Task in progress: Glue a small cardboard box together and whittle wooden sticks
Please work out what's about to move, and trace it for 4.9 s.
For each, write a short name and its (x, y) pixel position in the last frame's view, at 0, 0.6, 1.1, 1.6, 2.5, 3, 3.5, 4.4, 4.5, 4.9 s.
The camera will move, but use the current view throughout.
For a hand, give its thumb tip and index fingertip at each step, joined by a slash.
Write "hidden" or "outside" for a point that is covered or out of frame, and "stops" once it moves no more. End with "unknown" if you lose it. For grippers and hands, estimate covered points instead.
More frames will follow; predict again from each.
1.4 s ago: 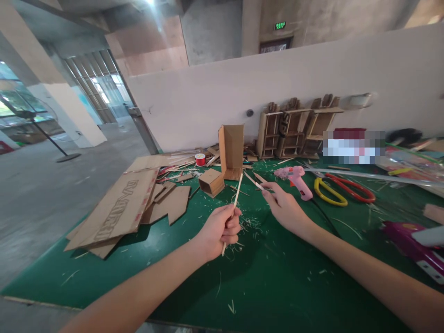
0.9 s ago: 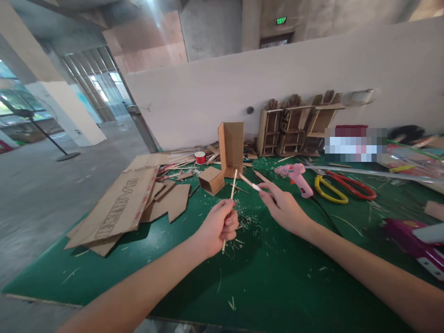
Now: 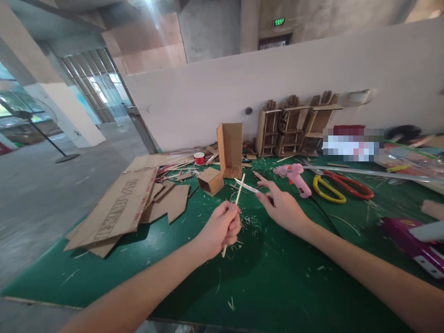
small craft knife: (255, 191) (256, 191) (255, 191) (260, 187) (262, 184) (262, 185) (258, 185) (255, 191) (259, 186) (252, 193)
left hand: (240, 203)/(237, 214) (236, 199)/(233, 209) (238, 200)/(233, 212) (242, 206)/(239, 217) (240, 205)/(236, 211) (234, 200)/(232, 208) (234, 198)/(233, 207) (234, 197)/(235, 209) (234, 196)/(234, 209) (238, 198)/(231, 205)

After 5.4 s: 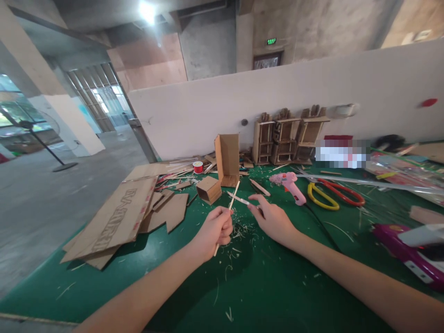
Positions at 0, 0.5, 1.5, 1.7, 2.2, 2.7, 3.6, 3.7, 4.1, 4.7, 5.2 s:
thin wooden stick: (227, 218) (224, 214) (229, 219) (228, 219) (228, 227) (222, 217) (226, 197) (230, 194) (239, 193) stops
small craft knife: (248, 203) (255, 193) (251, 200) (250, 200) (259, 193) (258, 193) (248, 215) (249, 213) (250, 208) (250, 205) (252, 203)
left hand: (234, 207)/(230, 214) (227, 204)/(231, 212) (231, 211)/(234, 219) (231, 211)/(233, 218) (230, 215)/(229, 224) (231, 208)/(237, 209) (232, 200)/(218, 169) (236, 199)/(224, 165) (241, 197)/(243, 163) (245, 186)/(236, 158) (244, 184)/(239, 157)
right hand: (250, 206)/(249, 202) (257, 198)/(255, 198) (254, 201)/(254, 206) (254, 202)/(254, 206) (261, 197)/(258, 200) (257, 196)/(251, 196) (251, 214)/(249, 203) (252, 213)/(250, 202) (253, 208)/(251, 197) (252, 205)/(252, 196) (253, 205)/(258, 206)

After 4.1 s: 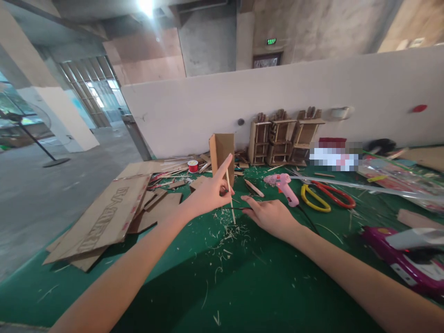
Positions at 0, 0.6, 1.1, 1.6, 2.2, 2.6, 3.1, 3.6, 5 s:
small craft knife: (243, 209) (242, 206) (244, 204) (247, 202) (248, 202) (247, 215) (245, 207) (244, 208) (243, 218)
left hand: (233, 199)/(235, 164) (236, 188)/(229, 158) (235, 185)/(232, 158) (236, 185)/(233, 159) (236, 184)/(232, 160) (231, 181)/(223, 157) (232, 181)/(228, 158) stops
right hand: (245, 209)/(244, 197) (245, 206)/(245, 197) (245, 206)/(250, 207) (249, 202)/(253, 203) (250, 204)/(257, 208) (249, 213)/(258, 216) (247, 207)/(255, 211) (246, 210)/(253, 210) (245, 222)/(240, 208)

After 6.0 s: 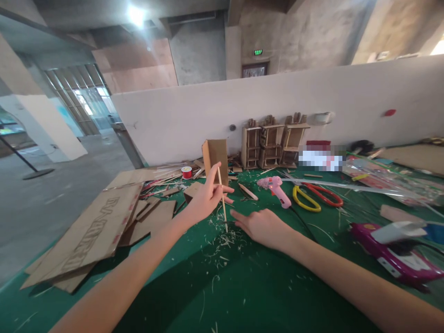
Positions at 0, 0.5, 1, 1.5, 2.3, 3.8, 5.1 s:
left hand: (225, 186)/(219, 163) (226, 187)/(219, 163) (229, 187)/(224, 165) (229, 188)/(224, 165) (226, 184)/(226, 168) (223, 184)/(213, 158) (225, 185)/(215, 159)
right hand: (238, 222)/(232, 209) (239, 227)/(234, 216) (239, 229)/(236, 214) (240, 234)/(234, 217) (238, 228)/(233, 214) (238, 223)/(232, 209) (238, 225)/(233, 211)

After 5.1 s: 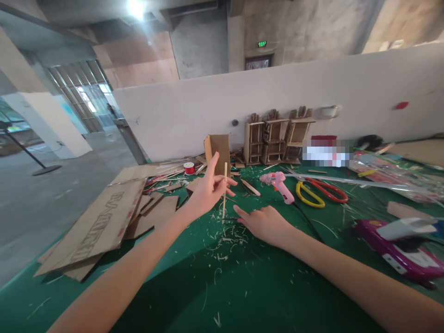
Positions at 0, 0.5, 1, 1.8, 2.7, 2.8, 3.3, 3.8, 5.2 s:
small craft knife: (238, 219) (236, 215) (234, 215) (237, 208) (236, 208) (238, 207) (238, 213) (240, 221) (242, 214)
left hand: (228, 180)/(218, 153) (225, 177)/(215, 152) (222, 175)/(212, 151) (226, 177)/(215, 152) (225, 177)/(213, 154) (225, 176)/(211, 153) (224, 178)/(210, 156) stops
right hand: (241, 219)/(235, 206) (239, 217)/(235, 203) (236, 218)/(240, 215) (240, 210)/(238, 198) (239, 210)/(235, 197) (241, 209)/(237, 196) (241, 214)/(239, 207) (243, 223)/(238, 209) (245, 214)/(248, 215)

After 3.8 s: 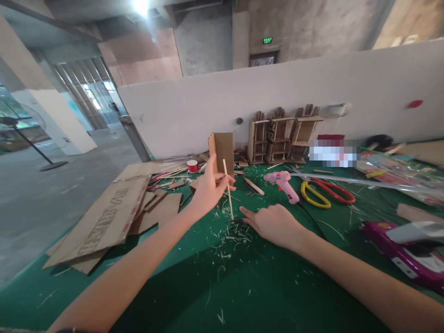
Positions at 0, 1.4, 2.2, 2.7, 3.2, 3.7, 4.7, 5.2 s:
small craft knife: (243, 219) (246, 213) (247, 220) (247, 220) (241, 222) (250, 219) (246, 210) (250, 204)
left hand: (230, 176)/(216, 154) (226, 176)/(214, 155) (232, 180)/(223, 154) (235, 180)/(228, 157) (233, 181)/(226, 156) (233, 179)/(225, 156) (231, 180)/(221, 155) (229, 179)/(217, 154)
right hand: (246, 221)/(241, 208) (248, 212)/(252, 213) (250, 221)/(244, 208) (250, 225)/(245, 209) (245, 226)/(240, 211) (254, 222)/(251, 207) (250, 213)/(237, 196) (256, 205)/(241, 189)

